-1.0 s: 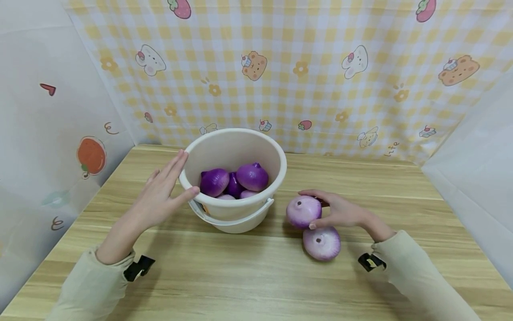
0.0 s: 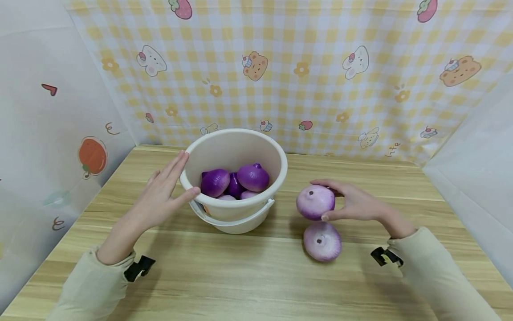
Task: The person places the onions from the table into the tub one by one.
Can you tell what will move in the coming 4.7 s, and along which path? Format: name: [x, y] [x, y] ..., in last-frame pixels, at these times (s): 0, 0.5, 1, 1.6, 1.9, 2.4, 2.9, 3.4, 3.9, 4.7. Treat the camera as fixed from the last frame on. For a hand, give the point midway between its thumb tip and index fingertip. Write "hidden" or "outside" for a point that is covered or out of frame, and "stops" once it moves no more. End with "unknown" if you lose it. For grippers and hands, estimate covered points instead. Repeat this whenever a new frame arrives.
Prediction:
purple onion: [315, 202] [321, 196] [327, 191] [334, 185] [337, 181] [342, 173] [344, 166] [342, 158] [338, 147] [321, 137]
right hand: [314, 201] [322, 194] [328, 189] [335, 184] [339, 180] [344, 172] [345, 165] [343, 157] [340, 145] [322, 133]

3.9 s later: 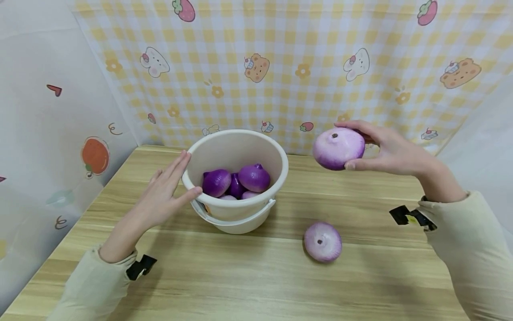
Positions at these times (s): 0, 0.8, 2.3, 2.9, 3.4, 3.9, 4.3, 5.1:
purple onion: [338, 148] [322, 138] [277, 122] [258, 112] [241, 109] [229, 118] [223, 125] [240, 195]
right hand: [341, 146] [323, 134] [276, 116] [256, 105] [237, 101] [222, 111] [215, 120] [214, 123]

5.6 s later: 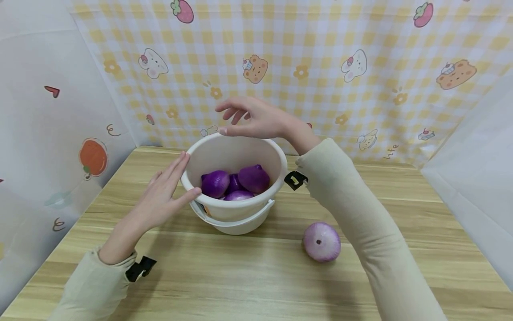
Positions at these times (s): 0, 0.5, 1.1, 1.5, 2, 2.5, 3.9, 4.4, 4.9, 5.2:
right hand: [213, 120] [228, 134] [255, 148] [267, 154] [275, 163] [286, 174] [310, 219] [314, 232] [317, 242] [318, 244]

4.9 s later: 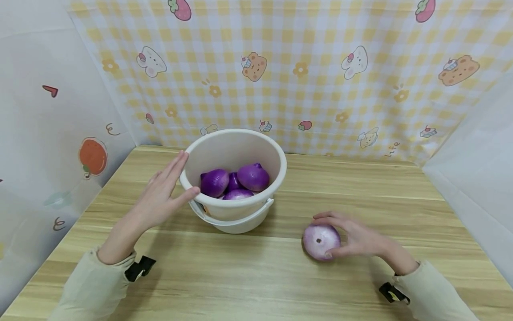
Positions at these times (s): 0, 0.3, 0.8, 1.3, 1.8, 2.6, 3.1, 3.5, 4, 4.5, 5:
purple onion: [321, 242] [321, 242] [321, 240] [320, 238] [321, 236] [323, 233] [325, 229] [326, 222] [329, 211] [332, 198] [333, 187]
right hand: [317, 241] [318, 243] [318, 242] [317, 240] [318, 237] [322, 234] [324, 229] [325, 224] [328, 212] [332, 199] [333, 187]

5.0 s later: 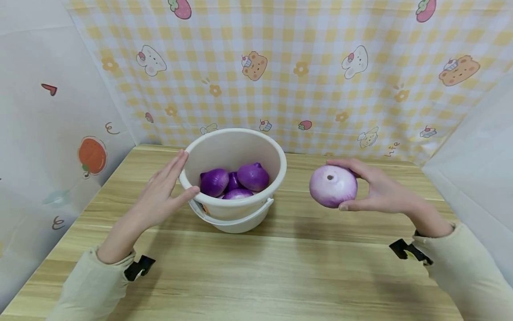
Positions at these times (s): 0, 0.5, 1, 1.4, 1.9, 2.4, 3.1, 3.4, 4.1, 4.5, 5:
purple onion: [333, 186] [332, 175] [326, 166] [316, 156] [303, 149] [290, 147] [271, 137] [264, 134] [247, 131] [240, 128] [239, 126]
right hand: [333, 187] [333, 177] [325, 167] [315, 157] [301, 149] [286, 146] [267, 136] [259, 132] [240, 126] [232, 122] [229, 119]

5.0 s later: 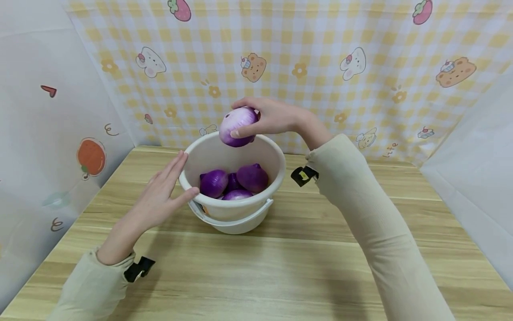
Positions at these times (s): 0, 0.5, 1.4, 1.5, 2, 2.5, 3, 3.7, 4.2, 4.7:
purple onion: [238, 127] [232, 126] [233, 157] stops
right hand: [228, 120] [222, 119] [220, 122] [220, 121] [215, 123] [228, 135] [244, 150] [268, 161] [283, 173] unknown

